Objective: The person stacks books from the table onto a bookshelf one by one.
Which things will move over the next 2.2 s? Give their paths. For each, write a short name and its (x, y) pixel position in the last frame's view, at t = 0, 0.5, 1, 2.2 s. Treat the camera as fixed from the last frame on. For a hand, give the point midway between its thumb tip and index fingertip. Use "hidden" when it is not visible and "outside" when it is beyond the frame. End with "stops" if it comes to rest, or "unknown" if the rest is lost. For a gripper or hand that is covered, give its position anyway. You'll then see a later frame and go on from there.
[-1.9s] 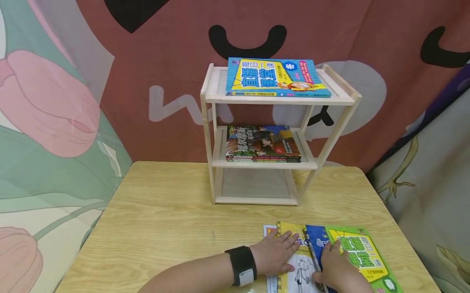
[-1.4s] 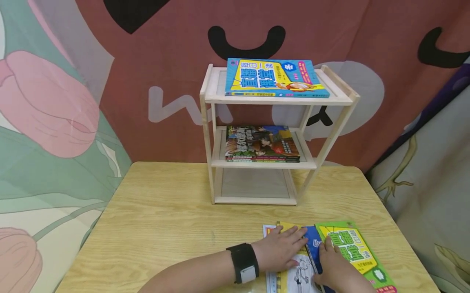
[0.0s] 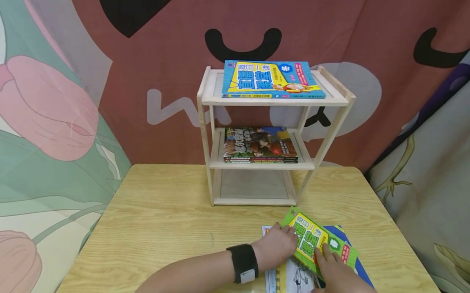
green book with yellow title panel: (316, 243) (310, 241) (299, 239) (283, 181)
left hand: (295, 243) (290, 245) (290, 245) (265, 188)
right hand: (313, 272) (319, 264) (321, 250) (315, 191)

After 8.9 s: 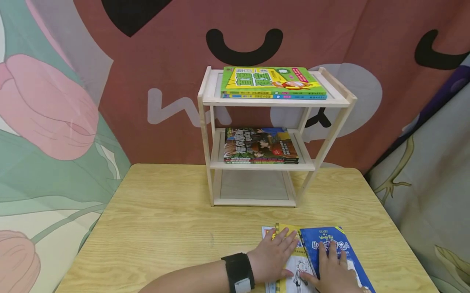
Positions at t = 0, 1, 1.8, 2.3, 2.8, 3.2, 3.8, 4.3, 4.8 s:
dark blue Wimpy Kid book: (336, 263) (341, 263) (311, 256) (303, 252) (296, 247) (290, 245) (283, 242) (282, 235) (281, 209)
left hand: (300, 259) (300, 257) (295, 254) (289, 252) (286, 250) (283, 249) (276, 246) (266, 240) (268, 220)
right hand: (312, 261) (320, 268) (295, 271) (292, 272) (302, 269) (303, 262) (308, 256) (306, 244) (308, 219)

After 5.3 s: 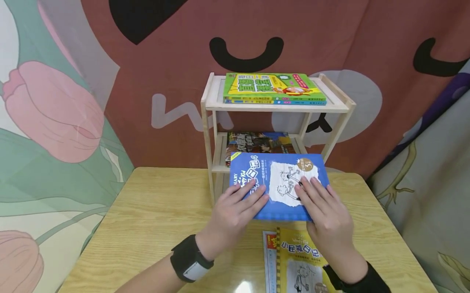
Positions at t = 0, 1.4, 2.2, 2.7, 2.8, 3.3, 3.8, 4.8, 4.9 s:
dark blue Wimpy Kid book: (279, 186) (263, 157) (262, 151) (261, 146) stops
left hand: (266, 201) (251, 170) (251, 162) (250, 155) (250, 154) (249, 154) (250, 155) (247, 179) (248, 183)
right hand: (305, 193) (283, 167) (279, 162) (277, 156) (277, 155) (277, 155) (277, 155) (286, 184) (287, 191)

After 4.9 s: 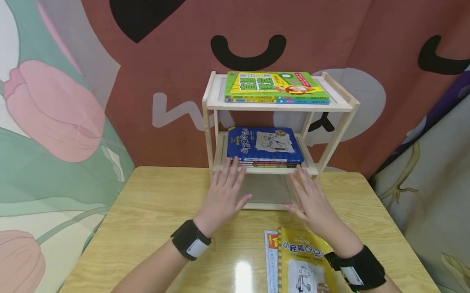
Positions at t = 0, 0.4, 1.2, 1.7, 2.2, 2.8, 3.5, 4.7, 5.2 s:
yellow Wimpy Kid book: (305, 266) (305, 266) (306, 267) (302, 268) (295, 269) (294, 269) (295, 268) (293, 251) (288, 250)
pale blue comic book with red title banner: (272, 265) (272, 265) (272, 265) (270, 268) (266, 272) (264, 274) (267, 276) (279, 284) (279, 284)
left hand: (250, 182) (265, 214) (277, 245) (274, 244) (273, 253) (273, 252) (280, 258) (279, 249) (274, 255)
right hand: (289, 190) (291, 227) (290, 277) (284, 281) (276, 285) (274, 288) (276, 288) (290, 278) (301, 272)

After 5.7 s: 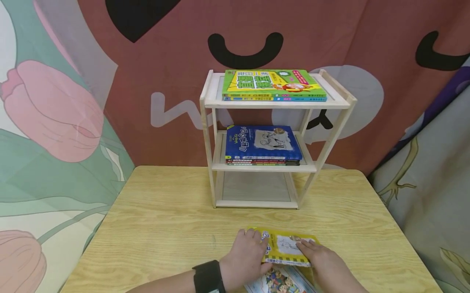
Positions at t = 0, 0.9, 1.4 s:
yellow Wimpy Kid book: (283, 246) (282, 227) (284, 199)
left hand: (273, 253) (270, 236) (273, 208)
right hand: (305, 254) (307, 233) (313, 205)

